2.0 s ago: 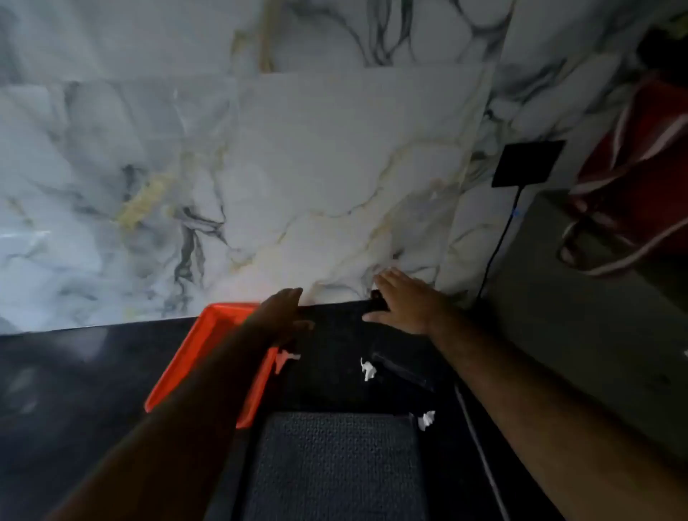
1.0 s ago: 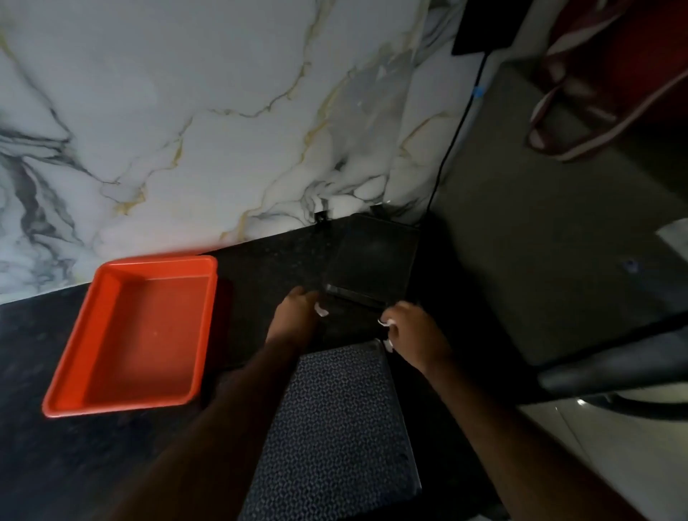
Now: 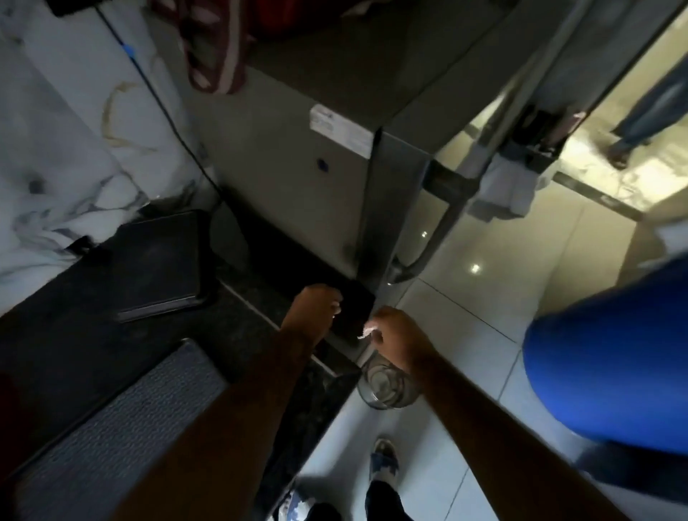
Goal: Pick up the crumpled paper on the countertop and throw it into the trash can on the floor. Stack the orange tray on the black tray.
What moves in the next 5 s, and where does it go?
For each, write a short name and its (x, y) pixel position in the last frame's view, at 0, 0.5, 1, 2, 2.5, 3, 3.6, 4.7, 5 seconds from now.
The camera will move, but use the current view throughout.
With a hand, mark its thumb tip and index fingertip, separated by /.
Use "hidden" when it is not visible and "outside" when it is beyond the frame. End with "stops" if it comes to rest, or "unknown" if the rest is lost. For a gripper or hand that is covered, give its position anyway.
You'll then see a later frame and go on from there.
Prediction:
crumpled white paper: (337, 308) (433, 357) (412, 374) hidden hidden hidden hidden hidden hidden
crumpled white paper: (367, 332) (434, 366) (418, 380) hidden hidden hidden hidden hidden hidden
large black textured tray: (118, 435) (118, 435) (118, 435) (118, 435) (118, 435) (118, 435) (152, 491) (178, 477) (178, 477)
left hand: (338, 308)/(338, 304) (410, 359)/(415, 359) (401, 379)/(397, 377) (408, 320)/(368, 288) (174, 393)/(121, 374) outside outside outside outside
right hand: (377, 333)/(368, 327) (425, 374)/(425, 373) (407, 383)/(407, 386) (444, 332)/(461, 291) (263, 352)/(263, 291) (201, 408)/(206, 352) (242, 395)/(243, 391) outside/(1, 379) (60, 360)/(67, 354)

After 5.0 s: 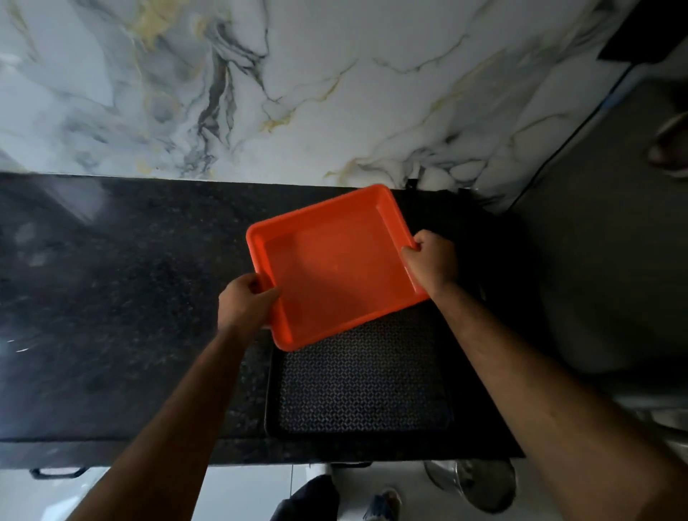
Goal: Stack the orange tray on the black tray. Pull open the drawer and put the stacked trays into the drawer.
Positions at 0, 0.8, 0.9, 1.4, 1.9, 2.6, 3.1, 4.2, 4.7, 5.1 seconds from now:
orange plastic tray: (338, 266) (361, 361) stops
small black tray: (457, 223) (457, 223) (457, 223) (447, 230) (449, 223) (383, 300) (362, 357) stops
left hand: (275, 291)/(272, 283) (307, 323)/(281, 327) (319, 305)/(296, 309) (446, 264)/(436, 270) (438, 236)/(433, 246) (324, 303)/(322, 286) (301, 359)/(299, 355) (266, 445)/(223, 421) outside/(350, 486) (388, 512)/(355, 470)
right hand: (408, 251)/(409, 250) (433, 331)/(449, 349) (446, 315)/(459, 333) (477, 218)/(494, 214) (495, 184)/(486, 207) (438, 296)/(443, 285) (406, 365)/(419, 357) (439, 483)/(471, 434) (433, 507)/(465, 437) (435, 506)/(470, 440)

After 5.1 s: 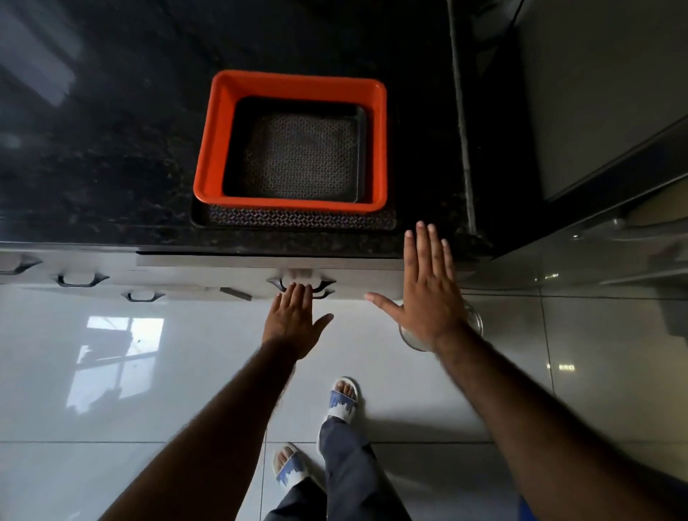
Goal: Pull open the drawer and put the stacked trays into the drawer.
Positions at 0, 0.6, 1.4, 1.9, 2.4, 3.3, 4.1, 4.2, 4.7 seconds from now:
orange plastic tray: (294, 143) (294, 143) (294, 143) (297, 145) (308, 189) (315, 328) (332, 314) (332, 315) (321, 335)
large black textured tray: (294, 217) (294, 217) (294, 217) (297, 221) (305, 279) (311, 395) (328, 367) (330, 368) (329, 382)
small black tray: (297, 151) (297, 151) (297, 151) (298, 153) (309, 196) (314, 325) (333, 313) (333, 314) (328, 332)
wire-basket drawer with black handle: (301, 278) (295, 325) (301, 376) stops
left hand: (330, 314)/(304, 285) (232, 367)/(199, 325) (178, 278)/(147, 243) (205, 172)/(200, 169) (189, 221)/(186, 208) (223, 346)/(226, 338) (259, 334)/(263, 338) (260, 344)/(264, 344) (193, 350)/(165, 362)
right hand: (369, 293)/(414, 234) (358, 386)/(404, 328) (403, 286)/(451, 245) (393, 181)/(401, 169) (429, 236)/(439, 213) (405, 338)/(405, 324) (399, 291)/(401, 323) (398, 287)/(395, 316) (476, 337)/(474, 337)

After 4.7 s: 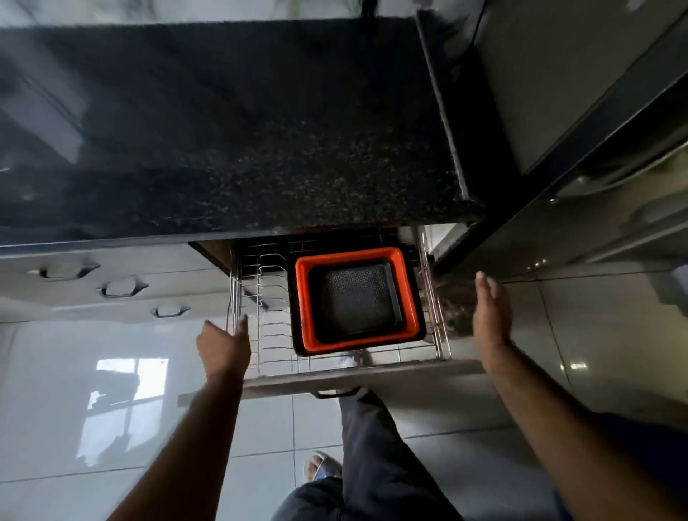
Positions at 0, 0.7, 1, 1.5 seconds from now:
wire-basket drawer with black handle: (335, 349) (334, 349) (331, 308) (324, 249)
left hand: (243, 321)/(218, 337) (188, 356)/(217, 375) (199, 306)/(226, 322) (218, 208)/(245, 228)
right hand: (482, 274)/(481, 282) (488, 322)/(454, 336) (473, 268)/(449, 290) (458, 183)/(428, 204)

